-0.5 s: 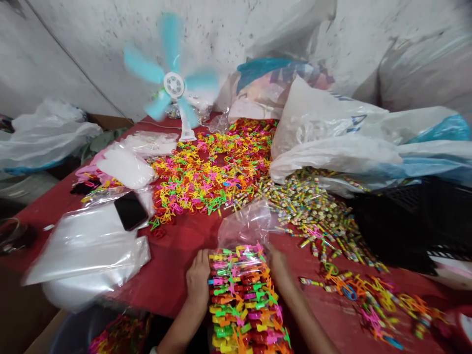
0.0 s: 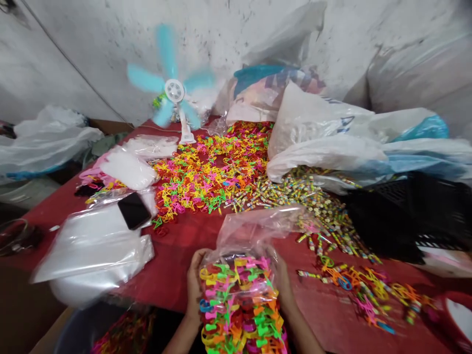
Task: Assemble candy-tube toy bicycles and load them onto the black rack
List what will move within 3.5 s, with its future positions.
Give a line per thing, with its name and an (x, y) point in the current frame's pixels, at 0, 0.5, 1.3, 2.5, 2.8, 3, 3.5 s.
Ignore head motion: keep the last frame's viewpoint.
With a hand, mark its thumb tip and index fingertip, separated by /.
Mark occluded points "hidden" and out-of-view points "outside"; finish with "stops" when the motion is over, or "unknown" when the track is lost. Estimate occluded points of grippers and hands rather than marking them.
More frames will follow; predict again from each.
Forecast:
clear plastic bag: (247, 241) (252, 252) (267, 258) (267, 256) (267, 254) (266, 258) (266, 270)
rack of colourful toy bicycles: (240, 307) (246, 325) (272, 330) (270, 327) (272, 326) (271, 326) (267, 320)
left hand: (212, 265)/(210, 255) (219, 280)/(223, 284) (223, 284)/(225, 284) (223, 293)/(224, 292) (223, 293)/(224, 290) (220, 294)/(223, 294) (221, 309)/(227, 304)

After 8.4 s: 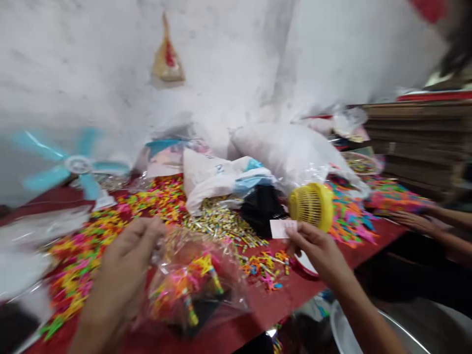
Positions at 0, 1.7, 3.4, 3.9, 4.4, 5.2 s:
clear plastic bag: (198, 275) outside hidden hidden hidden hidden
rack of colourful toy bicycles: (188, 290) outside hidden hidden hidden hidden
heap of plastic bicycle frames: (92, 246) (92, 246) (92, 246) (92, 246) (54, 259) (98, 278)
left hand: (167, 220)/(162, 235) (266, 289)/(258, 305) (187, 316)/(183, 318) (174, 330)/(180, 325) unknown
right hand: (289, 230)/(292, 243) outside unknown

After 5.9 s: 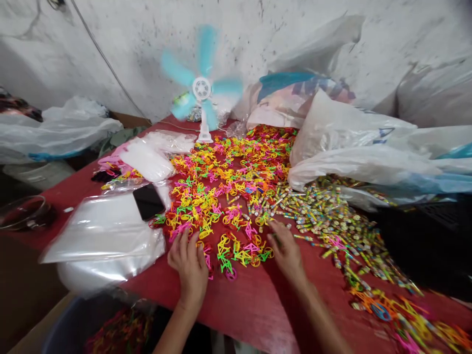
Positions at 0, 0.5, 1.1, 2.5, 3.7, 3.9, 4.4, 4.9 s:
green toy bicycle: hidden hidden (253, 254) (262, 296) (259, 304) (257, 302) (273, 293) (312, 289)
candy tube: hidden hidden hidden (292, 327) (268, 309) (265, 308) (281, 301) hidden
left hand: (201, 245)/(201, 235) (220, 256)/(216, 240) (222, 259)/(221, 242) (268, 301)/(264, 300) (259, 301)/(258, 314) (255, 299)/(255, 310) (263, 290)/(263, 296) (244, 261)/(243, 245)
right hand: (266, 235)/(263, 221) (273, 231)/(267, 221) (280, 239)/(273, 239) (276, 315)/(274, 323) (270, 317)/(262, 304) (267, 317)/(258, 305) (289, 308)/(280, 298) (341, 228)/(356, 224)

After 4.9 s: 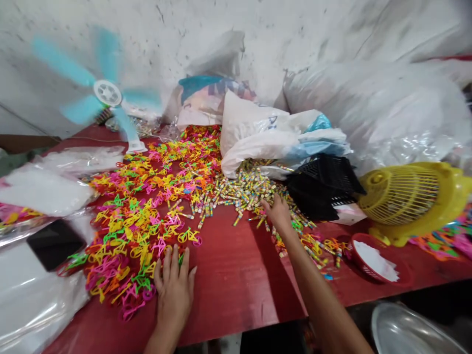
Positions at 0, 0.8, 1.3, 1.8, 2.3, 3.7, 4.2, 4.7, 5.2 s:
green toy bicycle: (246, 267) (296, 233) stops
heap of candy tubes: (254, 195) (220, 199) (225, 200) (225, 200) (225, 200) (212, 201) (214, 208) stops
right hand: (264, 202)/(274, 195) (219, 195)/(226, 185) (296, 222)/(309, 225) (275, 213)/(288, 215) (274, 210)/(291, 212) (218, 200)/(227, 191) (248, 243)/(243, 240) (285, 235)/(283, 227) (282, 236)/(287, 237)

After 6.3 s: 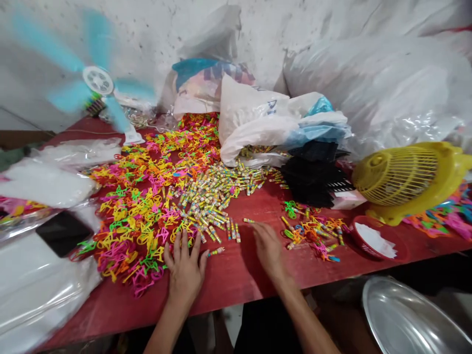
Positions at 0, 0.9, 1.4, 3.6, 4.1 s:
left hand: (203, 250)/(200, 234) (181, 262)/(179, 244) (166, 265)/(165, 250) unknown
right hand: (257, 234)/(246, 225) (244, 226)/(245, 229) (189, 260)/(191, 255) unknown

